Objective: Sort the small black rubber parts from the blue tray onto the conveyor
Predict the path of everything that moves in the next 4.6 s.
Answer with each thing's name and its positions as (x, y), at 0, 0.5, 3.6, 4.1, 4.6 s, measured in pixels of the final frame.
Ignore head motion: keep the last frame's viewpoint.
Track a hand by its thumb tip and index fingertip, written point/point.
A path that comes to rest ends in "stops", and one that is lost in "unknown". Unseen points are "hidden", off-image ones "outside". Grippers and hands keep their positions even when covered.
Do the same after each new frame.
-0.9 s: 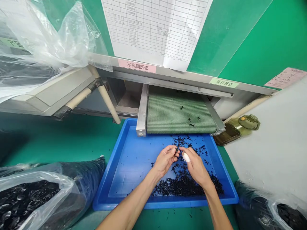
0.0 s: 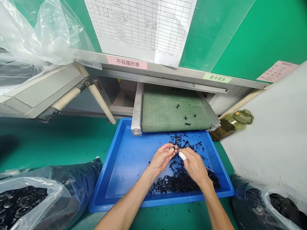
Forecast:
left hand: (174, 150)/(173, 146) (175, 151)/(173, 148) outside unknown
right hand: (186, 156)/(177, 153) (185, 155)/(179, 155) outside/(193, 218) outside/(194, 225) outside

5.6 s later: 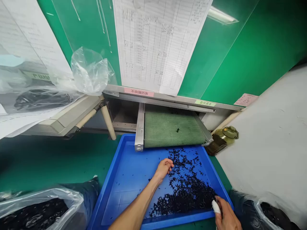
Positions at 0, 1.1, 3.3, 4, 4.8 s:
handful of small black rubber parts: hidden hidden (168, 164) (170, 164) (177, 162)
left hand: (174, 163)/(173, 163) (169, 156)/(172, 156) (171, 154)/(171, 156) (171, 152)/(173, 158) (176, 158)/(176, 162)
right hand: (217, 208)/(215, 198) (185, 124)/(180, 118) (185, 113)/(183, 111) (178, 157)/(174, 153) (176, 164)/(177, 161)

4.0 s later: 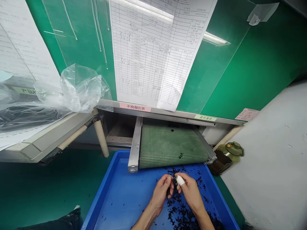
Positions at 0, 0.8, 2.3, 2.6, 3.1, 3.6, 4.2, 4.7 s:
handful of small black rubber parts: (169, 190) (177, 186) (165, 190) (164, 184) (175, 188) (175, 185) (174, 192) (167, 190)
left hand: (170, 175)/(173, 181) (176, 182)/(176, 186) (169, 179)/(168, 180) (162, 169)/(168, 175) (177, 183)/(176, 193) (173, 177)/(174, 187) (176, 181)/(177, 191) (171, 181)/(171, 180)
right hand: (179, 181)/(174, 175) (177, 190)/(177, 185) (176, 128)/(171, 125) (175, 165)/(169, 164) (184, 187)/(174, 180) (180, 188)/(177, 185) (181, 184)/(178, 185) (180, 129)/(178, 127)

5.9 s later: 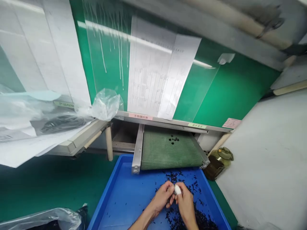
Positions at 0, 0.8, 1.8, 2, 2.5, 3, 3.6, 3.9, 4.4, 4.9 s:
handful of small black rubber parts: (172, 195) outside outside outside hidden hidden hidden hidden hidden hidden
small black rubber ring: hidden hidden hidden hidden hidden hidden (179, 149) (179, 149) (179, 149) (186, 167)
left hand: (174, 184)/(174, 191) outside outside outside outside outside outside outside (177, 154)/(178, 153) (185, 166)/(184, 164)
right hand: (178, 188)/(174, 189) outside outside outside outside outside outside outside unknown

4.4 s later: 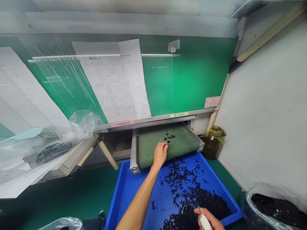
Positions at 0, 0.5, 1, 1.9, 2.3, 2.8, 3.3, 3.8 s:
thin metal trimming tool with white tape: hidden hidden hidden (224, 224) (217, 212) outside hidden hidden
small black rubber ring: (168, 142) (175, 157) (182, 210) (177, 219) (173, 218) (171, 202) hidden hidden
left hand: (168, 147)/(169, 146) (174, 156)/(174, 154) (186, 215)/(183, 205) (177, 226)/(179, 218) (172, 222)/(174, 215) (171, 205)/(170, 196) (162, 146)/(164, 145) (169, 144)/(170, 145)

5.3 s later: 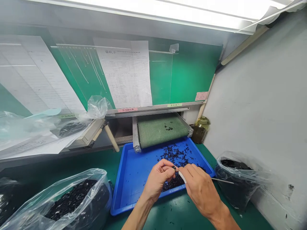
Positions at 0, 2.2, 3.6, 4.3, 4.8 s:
thin metal trimming tool with white tape: (217, 180) hidden (222, 186) hidden hidden
left hand: (175, 169)/(173, 168) (173, 133)/(173, 136) (180, 167)/(180, 171) (169, 132)/(170, 138) (177, 124)/(175, 123)
right hand: (189, 174)/(182, 178) (197, 186)/(186, 175) (193, 177)/(185, 177) (182, 195)/(175, 192) unknown

